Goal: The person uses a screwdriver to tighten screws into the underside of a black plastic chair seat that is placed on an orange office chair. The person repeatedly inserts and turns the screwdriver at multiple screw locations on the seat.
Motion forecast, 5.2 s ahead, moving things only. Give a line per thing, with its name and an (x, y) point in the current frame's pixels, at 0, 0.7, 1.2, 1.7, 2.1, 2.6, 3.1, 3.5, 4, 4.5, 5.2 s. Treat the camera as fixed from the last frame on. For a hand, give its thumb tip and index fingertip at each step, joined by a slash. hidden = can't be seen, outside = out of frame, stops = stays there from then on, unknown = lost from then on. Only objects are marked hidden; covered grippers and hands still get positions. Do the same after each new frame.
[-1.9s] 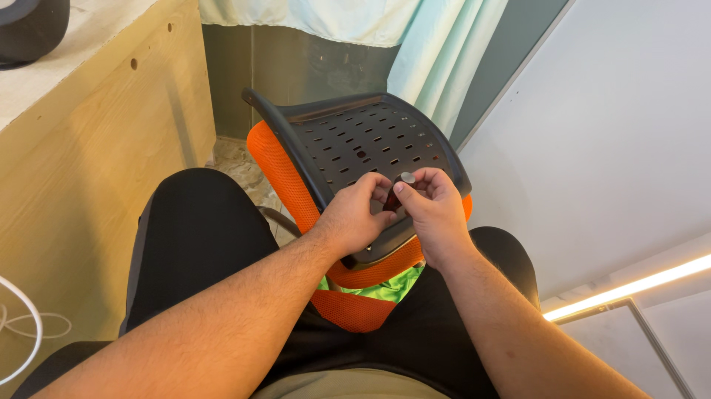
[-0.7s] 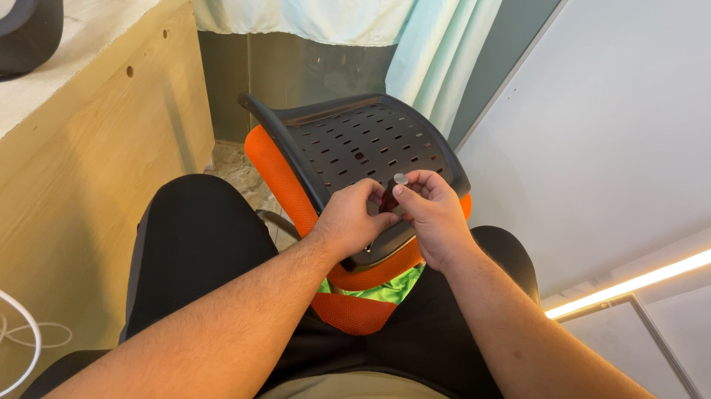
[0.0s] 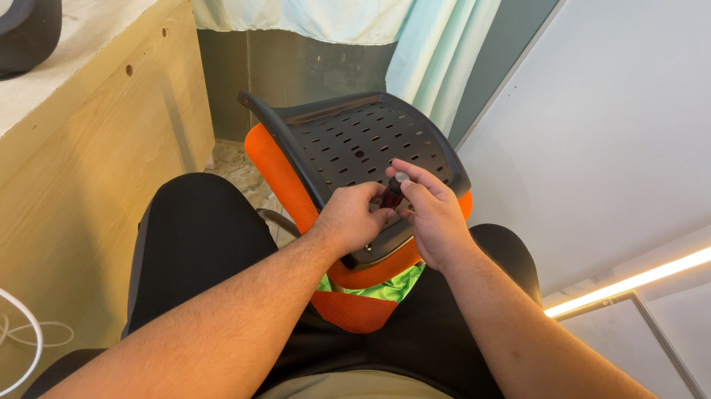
screwdriver with red and black handle: (390, 198) (392, 199) (389, 197) (391, 197) (386, 197) (388, 201) (386, 203) (375, 198) (380, 201) (382, 201) (393, 213)
left hand: (395, 216)/(389, 199) (394, 220)/(388, 198) (392, 210)/(390, 183) (390, 216)/(385, 186) (392, 212)/(389, 189) (393, 216)/(387, 190) (398, 218)/(390, 199) (382, 209)/(368, 203) (384, 215)/(372, 211) (380, 214)/(378, 202) (348, 233)/(290, 169)
right hand: (408, 184)/(396, 168) (405, 183)/(401, 168) (410, 185)/(397, 171) (401, 185)/(403, 173) (397, 195)/(398, 162) (394, 196)/(384, 175) (388, 197)/(395, 178) (380, 219)/(374, 207) (371, 249)/(375, 244) (390, 205)/(382, 180) (393, 203)/(401, 190)

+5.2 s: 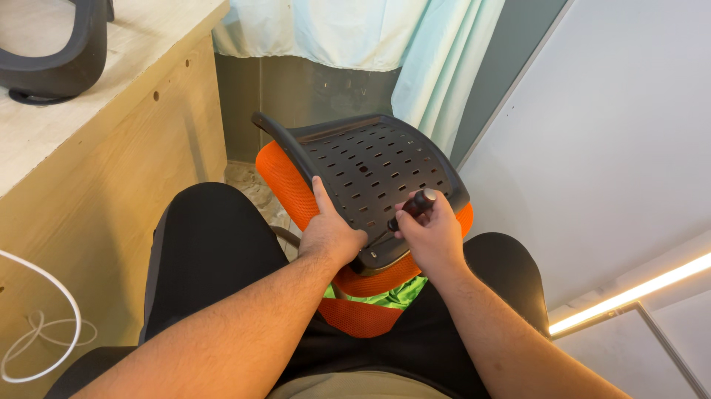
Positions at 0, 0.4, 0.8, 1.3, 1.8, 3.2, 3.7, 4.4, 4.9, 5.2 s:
screwdriver with red and black handle: (401, 218) (407, 213) (410, 214) (411, 216) (412, 218) (396, 201) (394, 200) stops
left hand: (359, 237)/(306, 178) (344, 215)/(301, 168) (356, 238)/(306, 170) (355, 221)/(310, 176) (356, 222)/(309, 175) (347, 217)/(342, 202) (388, 225)/(381, 207) (384, 208)/(388, 198) (387, 215)/(384, 200) (388, 214)/(385, 199)
right hand: (401, 210)/(409, 198) (417, 204)/(426, 191) (421, 203)/(431, 191) (426, 203)/(436, 192) (427, 206)/(437, 193) (409, 185)/(407, 154) (407, 177)/(407, 152) (406, 183)/(413, 154) stops

